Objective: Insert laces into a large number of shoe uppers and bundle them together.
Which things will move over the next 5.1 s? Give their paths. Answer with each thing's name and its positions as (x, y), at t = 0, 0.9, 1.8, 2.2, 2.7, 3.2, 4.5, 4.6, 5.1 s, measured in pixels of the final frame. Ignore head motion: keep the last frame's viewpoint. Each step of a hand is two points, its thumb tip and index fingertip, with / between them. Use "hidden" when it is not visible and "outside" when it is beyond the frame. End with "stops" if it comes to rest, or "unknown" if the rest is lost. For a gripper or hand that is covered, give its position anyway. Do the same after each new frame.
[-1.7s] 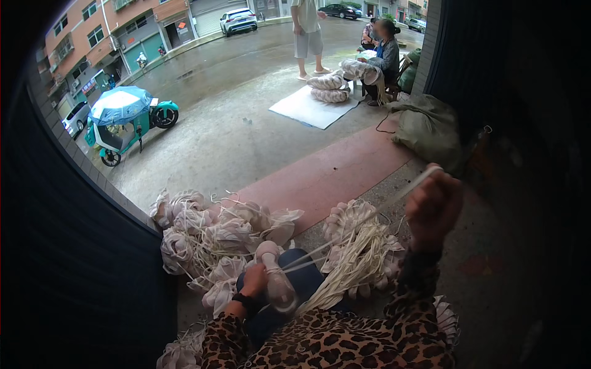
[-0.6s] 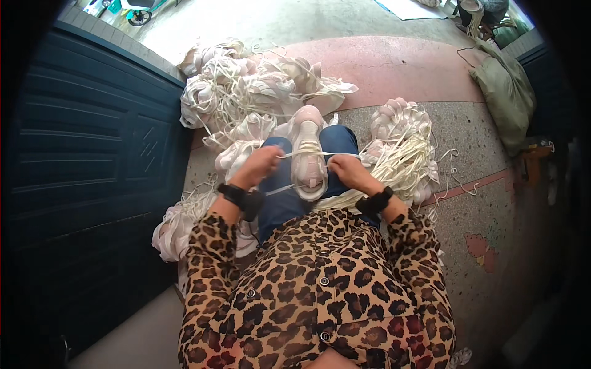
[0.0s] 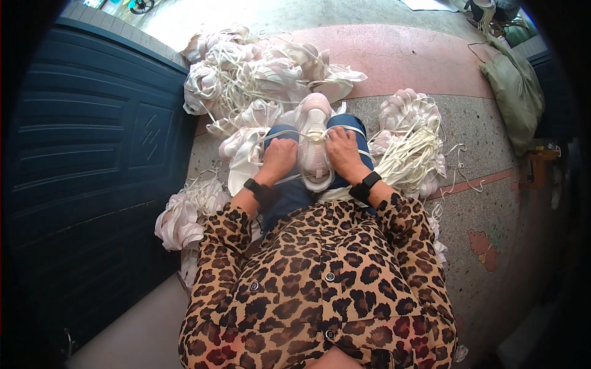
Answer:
white shoelace: (314, 137) (318, 135) (317, 135) (319, 138) (328, 126) (400, 133) (323, 140) stops
left hand: (295, 147)/(294, 149) (300, 145)/(298, 144) (306, 154)/(299, 148) (308, 145)/(306, 142) (322, 127)/(318, 119) (327, 131)/(323, 125) (312, 138)/(311, 132) (313, 145)/(314, 142) (310, 153)/(307, 152)
right hand: (329, 147)/(330, 144) (328, 147)/(335, 148) (332, 153)/(336, 151) (333, 153)/(332, 149) (328, 148)/(328, 148) (563, 122)/(550, 126) (340, 167)/(346, 166) (339, 158)/(344, 158) (331, 159)/(332, 156)

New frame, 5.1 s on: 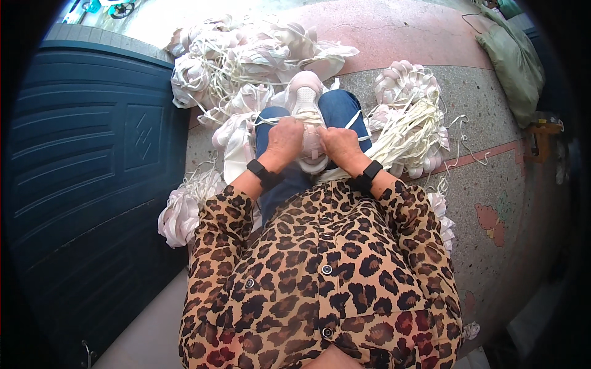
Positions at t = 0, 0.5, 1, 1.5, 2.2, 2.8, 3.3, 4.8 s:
left hand: (299, 134)/(296, 134) (300, 131)/(298, 131) (302, 132)/(299, 134) (304, 135)/(300, 135) (310, 132)/(307, 133) (314, 129)/(310, 115) (304, 140)/(307, 122) (291, 131)/(295, 116)
right hand: (322, 139)/(323, 135) (325, 139)/(323, 133) (323, 138)/(322, 132) (321, 135)/(322, 133) (323, 134)/(322, 132) (323, 133)/(325, 134) (335, 126)/(341, 128) (319, 133)/(311, 126)

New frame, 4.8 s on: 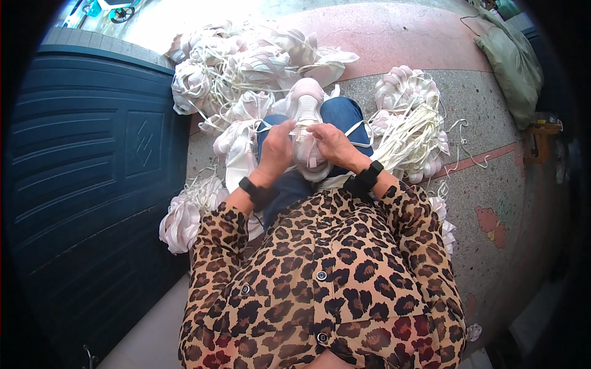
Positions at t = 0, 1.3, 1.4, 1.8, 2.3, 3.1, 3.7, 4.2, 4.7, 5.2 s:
white shoelace: (306, 127) (310, 128) (310, 129) (310, 135) (334, 140) (311, 137) (307, 134) (308, 141) (316, 132) (309, 134)
left hand: (290, 137)/(293, 122) (291, 118)/(294, 104) (292, 123)/(295, 107) (276, 113)/(281, 102) (296, 131)/(296, 123) (282, 132)/(285, 136) (264, 144)/(263, 149) (248, 129)/(254, 130) (306, 142)/(309, 137) (292, 149)/(291, 147)
right hand: (317, 139)/(309, 132) (326, 163)/(321, 155) (327, 165)/(323, 160) (361, 154)/(357, 158) (483, 171)/(483, 171) (395, 119)/(394, 113) (339, 123)/(336, 116) (367, 116)/(365, 116) (351, 134)/(359, 123) (340, 144)/(340, 142)

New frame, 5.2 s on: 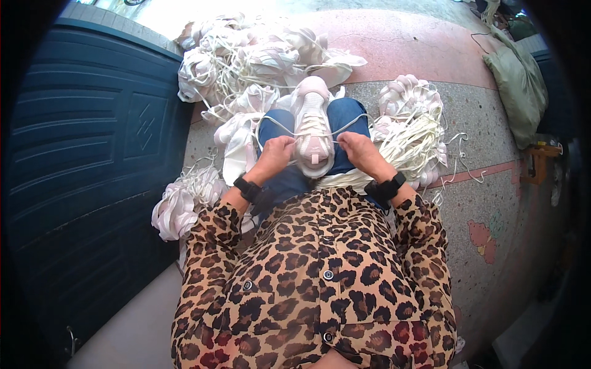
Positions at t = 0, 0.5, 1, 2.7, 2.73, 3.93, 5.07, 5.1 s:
white shoelace: (313, 130) (314, 129) (313, 125) (304, 126) (307, 125) (346, 120) (316, 127) (316, 127)
left hand: (295, 143)/(294, 142) (292, 139)/(290, 138) (296, 140)/(296, 137) (299, 132)/(294, 134) (298, 132)/(294, 133) (308, 122)/(308, 115) (292, 142)/(292, 141) (292, 143)/(293, 142)
right hand: (342, 143)/(342, 141) (337, 138)/(336, 137) (331, 137)/(330, 136) (316, 124)/(317, 127) (313, 131)/(315, 133) (429, 106)/(416, 102) (345, 141)/(344, 137) (344, 141)/(343, 137)

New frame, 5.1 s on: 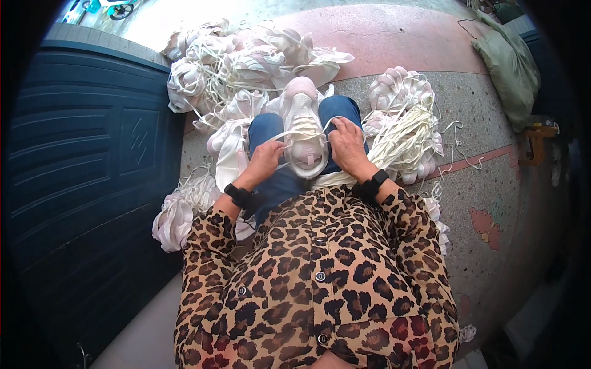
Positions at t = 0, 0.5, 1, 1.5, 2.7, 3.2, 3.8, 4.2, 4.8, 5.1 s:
pink and white shoe upper: (305, 130) (301, 131) (300, 130) (296, 129) (252, 133) (252, 133) (252, 133) hidden hidden hidden
white shoelace: (305, 131) (295, 134) (298, 134) (294, 129) (294, 133) (269, 142) (210, 165) (210, 165) hidden hidden
pink and white shoe upper: (232, 157) (232, 157) (232, 157) (232, 157) (228, 163) (223, 152) (223, 145) (256, 146) (271, 143) (275, 142)
white shoelace: hidden hidden hidden hidden hidden hidden (241, 123) (242, 163) (271, 154) (249, 149)
left hand: (282, 149)/(283, 147) (280, 145)/(279, 147) (291, 149)/(290, 148) (285, 148)/(285, 146) (202, 165)/(200, 165) (220, 161)/(213, 162) (203, 140)/(210, 146) (168, 105)/(171, 108) (251, 187)/(253, 183) (210, 171)/(210, 172)
right hand: (335, 142)/(334, 138) (323, 142)/(325, 140) (322, 144)/(329, 145) (326, 144)/(324, 143) (338, 120)/(337, 114) (222, 126)/(218, 135) (221, 165)/(222, 149) (285, 163)/(278, 156) (300, 145)/(292, 137) (303, 151)/(294, 141)

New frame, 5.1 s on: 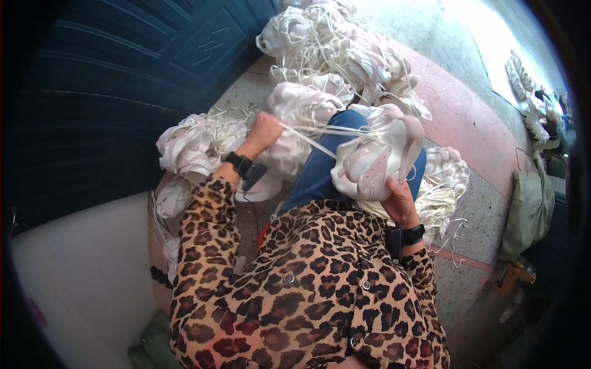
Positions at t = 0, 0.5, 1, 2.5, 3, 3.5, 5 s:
pink and white shoe upper: (377, 157) (398, 153) (388, 157) (386, 160) stops
white shoelace: (319, 135) (362, 125) (362, 125) (374, 138) (407, 156) (404, 162) (407, 159)
left hand: (282, 131)/(280, 131) (366, 156)/(357, 161) (355, 156)/(354, 142) (366, 141)/(368, 139) (362, 139)/(361, 139) (362, 65)/(375, 57) (155, 9)/(164, 6)
right hand: (391, 179)/(383, 165) (416, 167)/(408, 156) (408, 179)/(388, 181) (390, 145)/(389, 137) (485, 191)/(486, 177) (478, 249)/(478, 242) (500, 261)/(502, 255)

